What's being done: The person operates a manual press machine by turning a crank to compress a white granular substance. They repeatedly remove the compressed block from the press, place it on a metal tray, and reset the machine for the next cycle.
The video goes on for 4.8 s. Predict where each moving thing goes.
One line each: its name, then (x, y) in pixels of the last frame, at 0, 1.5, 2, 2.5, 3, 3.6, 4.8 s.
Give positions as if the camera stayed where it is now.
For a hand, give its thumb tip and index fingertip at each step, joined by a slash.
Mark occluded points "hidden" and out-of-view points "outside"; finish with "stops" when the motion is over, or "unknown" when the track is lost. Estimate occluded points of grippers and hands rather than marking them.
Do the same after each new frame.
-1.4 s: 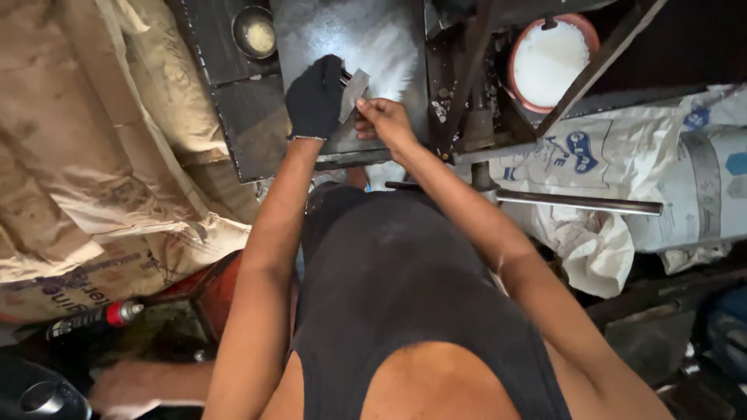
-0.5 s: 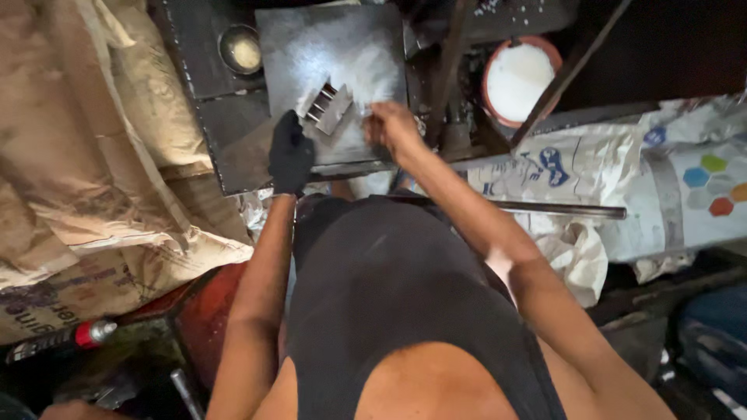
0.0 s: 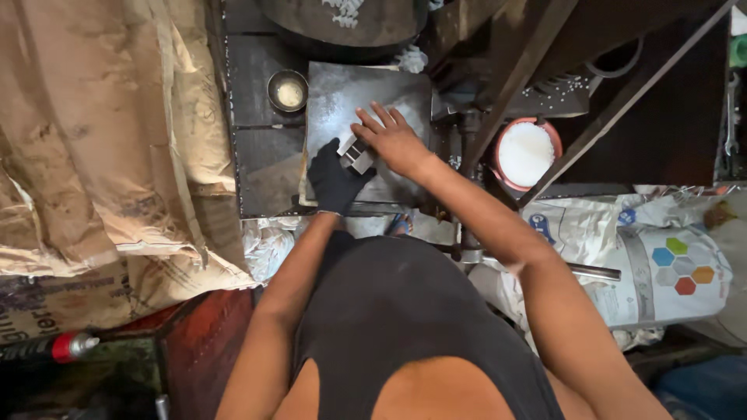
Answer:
steel block mold with pins: (356, 152) (373, 151) (365, 159) (371, 145) (436, 98) (444, 99) hidden
metal T-bar crank handle: (502, 259) (502, 259) (502, 259) (502, 259) (502, 259) (502, 259) (487, 249)
left hand: (375, 175)/(336, 141) (419, 163)/(412, 147) (338, 164)/(331, 149) (378, 168)/(356, 137) (427, 120)/(418, 83) (456, 114)/(445, 92) (401, 227)/(409, 225)
right hand: (385, 145)/(356, 126) (471, 191)/(470, 188) (377, 165)/(389, 149) (428, 195)/(425, 187) (482, 174)/(485, 173) (483, 175)/(483, 185) (496, 230)/(470, 228)

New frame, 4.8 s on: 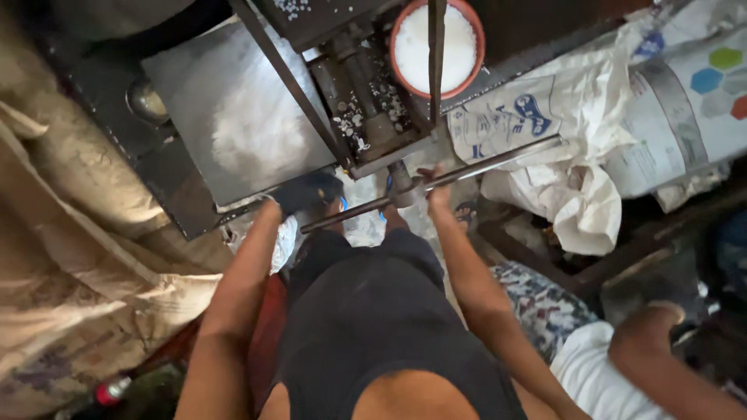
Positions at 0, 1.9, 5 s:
metal T-bar crank handle: (426, 186) (414, 204) (414, 204)
left hand: (326, 195)/(338, 188) (345, 113)/(354, 116) (348, 127)/(341, 120)
right hand: (442, 158)/(418, 164) outside unknown

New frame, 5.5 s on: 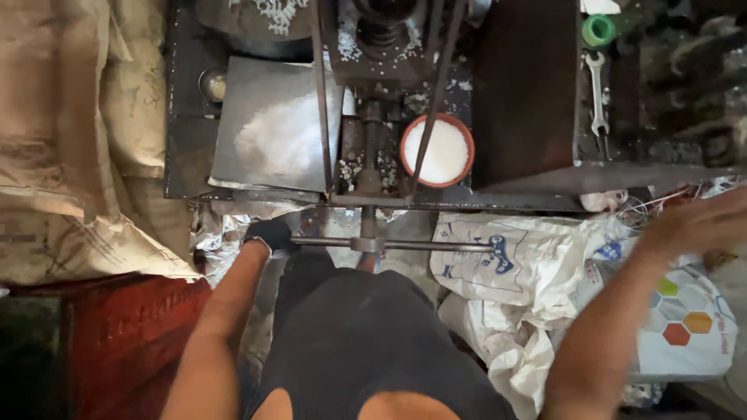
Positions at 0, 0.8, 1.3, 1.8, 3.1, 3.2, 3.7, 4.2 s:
steel block mold with pins: (356, 102) (356, 102) (356, 102) hidden (283, 136) (281, 134) (282, 135) (277, 131)
metal T-bar crank handle: (376, 244) (388, 261) (367, 263) (401, 262) stops
left hand: (298, 248)/(285, 237) (301, 249)/(295, 246) (303, 231)/(315, 223) (274, 180)/(281, 179) (286, 154)/(264, 125) (284, 154)/(261, 125) (284, 153)/(263, 125) (270, 147)/(252, 129)
right hand: (690, 202)/(717, 197) (519, 257)/(496, 264) (248, 250)/(248, 249) (309, 196)/(303, 205) (397, 122)/(402, 120) (398, 122)/(404, 122) (416, 134)/(422, 126) (424, 148)/(430, 145)

